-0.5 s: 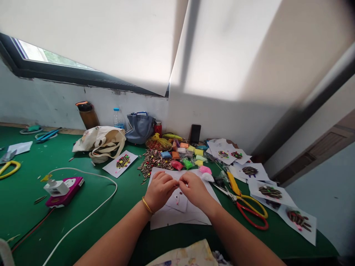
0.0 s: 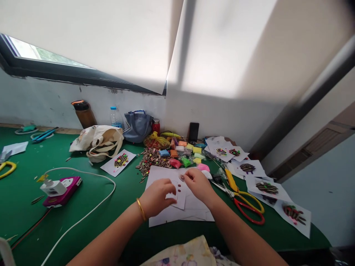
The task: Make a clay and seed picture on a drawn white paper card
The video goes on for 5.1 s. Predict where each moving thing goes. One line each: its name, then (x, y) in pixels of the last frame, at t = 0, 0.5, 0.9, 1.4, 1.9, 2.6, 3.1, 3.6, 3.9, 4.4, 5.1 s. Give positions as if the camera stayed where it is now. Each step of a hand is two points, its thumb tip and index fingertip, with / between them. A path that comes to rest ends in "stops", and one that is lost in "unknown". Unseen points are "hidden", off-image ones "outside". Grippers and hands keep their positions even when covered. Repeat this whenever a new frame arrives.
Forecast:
small bag of brown clay: (182, 177) (182, 179) (179, 182) (181, 181) (188, 172) (193, 173) stops
pink plastic clay tool: (192, 184) (192, 184) (192, 184) (192, 184) (192, 184) (191, 185) (184, 185) (181, 188) (181, 188) (180, 189) (196, 182)
left hand: (176, 202)/(176, 197) (166, 220)/(166, 220) (177, 180)/(176, 184) (178, 188)/(183, 182) (175, 179)/(175, 179) (176, 192)/(178, 191) (176, 192)/(175, 194) (176, 196)/(180, 191) stops
right hand: (185, 176)/(186, 181) (187, 178)/(187, 183) (181, 182)/(181, 187) (184, 178)/(183, 183) (192, 172)/(191, 176) (194, 187)/(195, 188) (190, 185)/(186, 186) (186, 187)/(182, 188) (186, 187)/(182, 188) (185, 190)/(183, 190) (201, 183)/(197, 182)

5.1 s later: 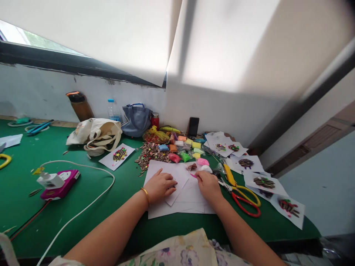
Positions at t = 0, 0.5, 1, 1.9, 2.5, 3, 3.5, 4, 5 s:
pink plastic clay tool: (195, 176) (194, 187) (183, 182) (179, 184) (179, 186) (177, 187) (181, 183) (189, 177) (210, 184)
left hand: (175, 190)/(178, 185) (174, 189)/(178, 185) (174, 188)/(178, 184) (174, 188)/(178, 183) (172, 187)/(176, 185) (172, 198)/(177, 191) (173, 197)/(177, 191) (178, 197)/(180, 185) (179, 193)/(182, 181)
right hand: (200, 177)/(196, 176) (195, 187)/(191, 183) (186, 183)/(185, 185) (183, 183)/(182, 185) (182, 185)/(182, 187) (180, 186)/(179, 188) (186, 183)/(184, 184) (194, 182)/(189, 178) (188, 187)/(182, 182)

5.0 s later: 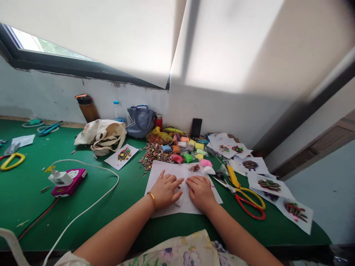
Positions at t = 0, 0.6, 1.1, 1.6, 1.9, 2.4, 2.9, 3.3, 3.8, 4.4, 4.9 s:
small brown twig piece: hidden hidden hidden hidden hidden hidden hidden hidden (159, 147) (179, 177) (180, 179)
left hand: (182, 194)/(185, 181) (153, 156)/(155, 155) (155, 155)/(156, 156) (159, 159)/(158, 160) (157, 155)/(157, 156) (165, 158)/(165, 159) (164, 154)/(165, 155) (160, 152)/(161, 153) (158, 149)/(160, 146) (178, 178)/(179, 174) (176, 181)/(177, 171)
right hand: (191, 187)/(185, 182) (192, 187)/(185, 182) (191, 187)/(185, 182) (191, 187)/(185, 182) (191, 187)/(185, 182) (191, 187)/(185, 182) (190, 187)/(183, 181) (188, 182)/(183, 180) (186, 182)/(181, 179) (181, 179)/(179, 179) (183, 180)/(181, 180)

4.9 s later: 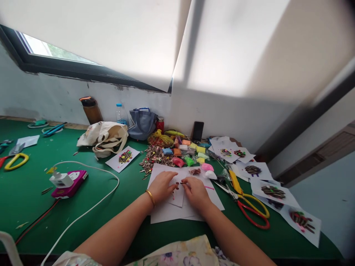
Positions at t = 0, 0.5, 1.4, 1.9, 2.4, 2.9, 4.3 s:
small brown twig piece: (181, 183) (181, 187) (180, 189) stops
right hand: (185, 184)/(182, 184) (185, 189)/(183, 188) (185, 192)/(182, 192) (186, 191)/(182, 190) (185, 191)/(182, 191) (186, 190)/(184, 191) (183, 191)/(182, 191)

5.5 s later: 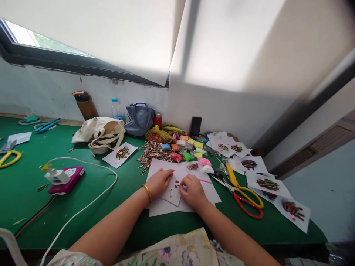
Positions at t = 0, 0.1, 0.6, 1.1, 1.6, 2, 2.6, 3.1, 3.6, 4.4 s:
small drawn white paper card: (172, 191) (172, 190) (171, 191) (172, 190) (172, 189) (173, 190) (172, 190) (173, 190) (172, 188) (175, 181)
small brown twig piece: (179, 185) (179, 185) (177, 187) (178, 186) (181, 182) (179, 182) (179, 182) (183, 178) (182, 179) (186, 179)
left hand: (170, 178)/(175, 172) (170, 179)/(175, 172) (170, 179)/(175, 171) (170, 179)/(175, 171) (170, 179)/(175, 172) (171, 179)/(176, 172) (171, 179)/(176, 172) (171, 179)/(176, 172) (168, 175)/(174, 169) (171, 193)/(172, 173)
right hand: (183, 186)/(182, 188) (183, 186)/(182, 188) (182, 188)/(182, 190) (183, 187)/(182, 189) (185, 183)/(184, 185) (184, 183)/(183, 185) (184, 182)/(183, 184) (186, 180)/(185, 181) (186, 180)/(183, 181) (190, 179)/(189, 181)

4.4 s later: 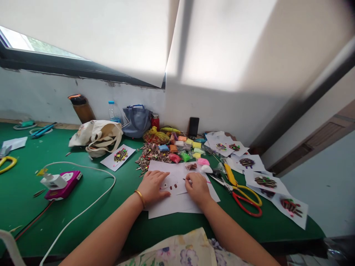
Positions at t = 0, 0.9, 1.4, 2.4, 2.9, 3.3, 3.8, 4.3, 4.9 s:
small brown twig piece: (185, 180) (193, 174) (193, 174) (180, 173) hidden hidden hidden hidden hidden
small bag of black clay: (207, 150) (207, 150) (207, 150) (207, 150) (207, 150) (206, 149) (178, 171) (176, 179) (177, 178)
left hand: (170, 195)/(171, 174) (169, 195)/(171, 171) (169, 195)/(171, 172) (177, 175)/(180, 171) (170, 173)/(171, 167) (168, 172)/(169, 166) (175, 168)/(175, 166) (175, 172)/(174, 170) (172, 170)/(172, 172)
right hand: (189, 180)/(188, 181) (196, 178)/(193, 173) (196, 171)/(194, 163) (183, 175)/(182, 175) (207, 154)/(205, 156) (208, 151)/(205, 152) (184, 167)/(181, 168) (176, 178)/(174, 183) (173, 180)/(173, 178)

